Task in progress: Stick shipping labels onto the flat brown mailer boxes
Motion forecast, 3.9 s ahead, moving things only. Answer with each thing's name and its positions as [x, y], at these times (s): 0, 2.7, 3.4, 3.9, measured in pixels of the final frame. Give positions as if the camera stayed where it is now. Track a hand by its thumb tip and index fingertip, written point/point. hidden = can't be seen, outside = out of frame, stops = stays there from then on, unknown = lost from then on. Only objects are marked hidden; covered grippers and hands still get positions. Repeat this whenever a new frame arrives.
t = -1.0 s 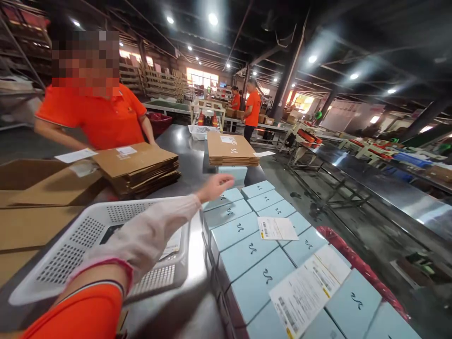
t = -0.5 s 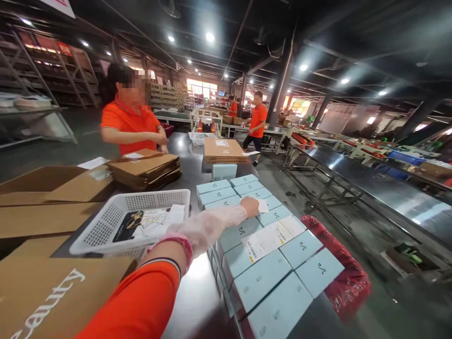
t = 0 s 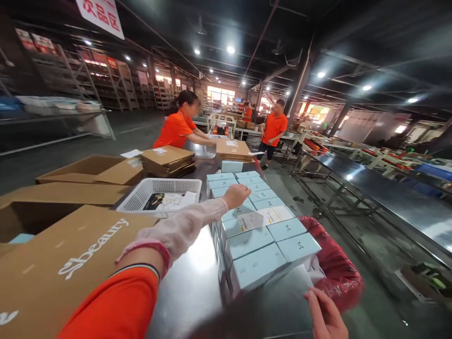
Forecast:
short white shipping label: [247, 218] [34, 293] stops
long white shipping label: [269, 217] [73, 245] [80, 246] [80, 246]
pen with black ends: hidden [145, 179] [64, 200] hidden
left hand: [248, 194]/[249, 195] [26, 242]/[42, 235] [37, 235]/[47, 231] [37, 235]/[46, 232]
right hand: [303, 284]/[303, 283] [140, 174]/[144, 176] [29, 209]/[57, 211] unknown

